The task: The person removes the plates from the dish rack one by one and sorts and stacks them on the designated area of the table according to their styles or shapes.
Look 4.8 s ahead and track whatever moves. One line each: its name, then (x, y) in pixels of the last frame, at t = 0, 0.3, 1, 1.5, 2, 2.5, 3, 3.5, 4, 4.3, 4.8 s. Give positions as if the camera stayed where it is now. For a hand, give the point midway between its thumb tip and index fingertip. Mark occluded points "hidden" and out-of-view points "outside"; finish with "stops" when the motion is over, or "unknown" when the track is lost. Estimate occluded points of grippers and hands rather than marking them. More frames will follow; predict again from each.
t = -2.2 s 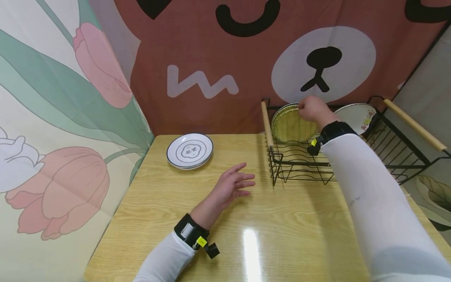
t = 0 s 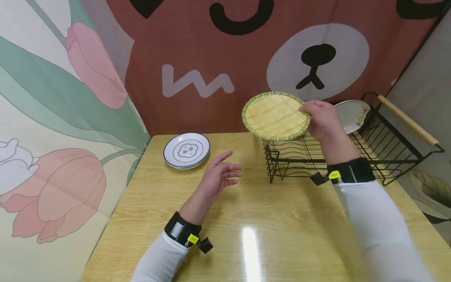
round woven bamboo plate: (276, 116) (270, 129) (252, 149) (249, 150) (244, 148) (242, 147) (232, 140) (223, 138) (228, 145) (231, 147) (234, 151)
left hand: (233, 157) (233, 156) (227, 152) (226, 152) (219, 148) (217, 146) (206, 138) (197, 138) (209, 148) (214, 149) (218, 153)
right hand: (302, 106) (298, 120) (284, 143) (279, 141) (273, 139) (271, 140) (260, 134) (247, 136) (250, 143) (251, 146) (253, 150)

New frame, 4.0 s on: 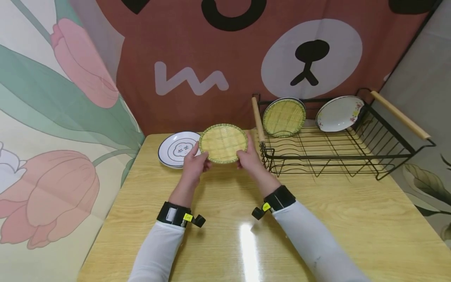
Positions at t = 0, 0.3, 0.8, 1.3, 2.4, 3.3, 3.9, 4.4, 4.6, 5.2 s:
round woven bamboo plate: (223, 143) (226, 146) (229, 149) stops
left hand: (204, 146) (210, 148) (213, 151) (214, 153) (216, 155) (219, 154) (229, 148) (230, 152) stops
right hand: (245, 141) (247, 144) (249, 148) (248, 150) (248, 152) (241, 155) (246, 156) (262, 147) (268, 144) (291, 118)

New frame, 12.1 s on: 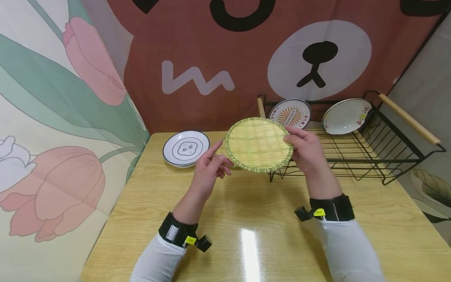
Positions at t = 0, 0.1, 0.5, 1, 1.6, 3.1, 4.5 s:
round woven bamboo plate: (259, 145) (258, 146) (256, 147) (252, 147) (252, 145) (227, 139) (235, 147)
left hand: (225, 147) (225, 147) (226, 148) (225, 147) (222, 144) (203, 141) (219, 148)
right hand: (285, 131) (284, 132) (283, 133) (281, 135) (281, 134) (247, 134) (253, 145)

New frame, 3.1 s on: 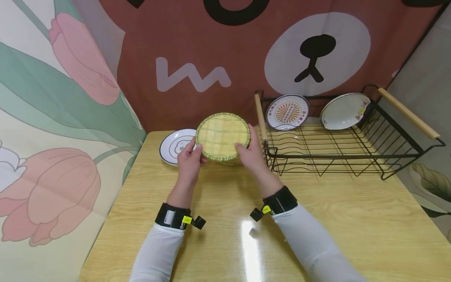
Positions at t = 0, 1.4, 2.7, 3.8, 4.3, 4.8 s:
round woven bamboo plate: (223, 137) (232, 145) stops
left hand: (200, 140) (217, 147) (218, 149) (223, 147) (234, 141) (232, 144)
right hand: (245, 132) (251, 143) (250, 143) (240, 153) (259, 148) (285, 121)

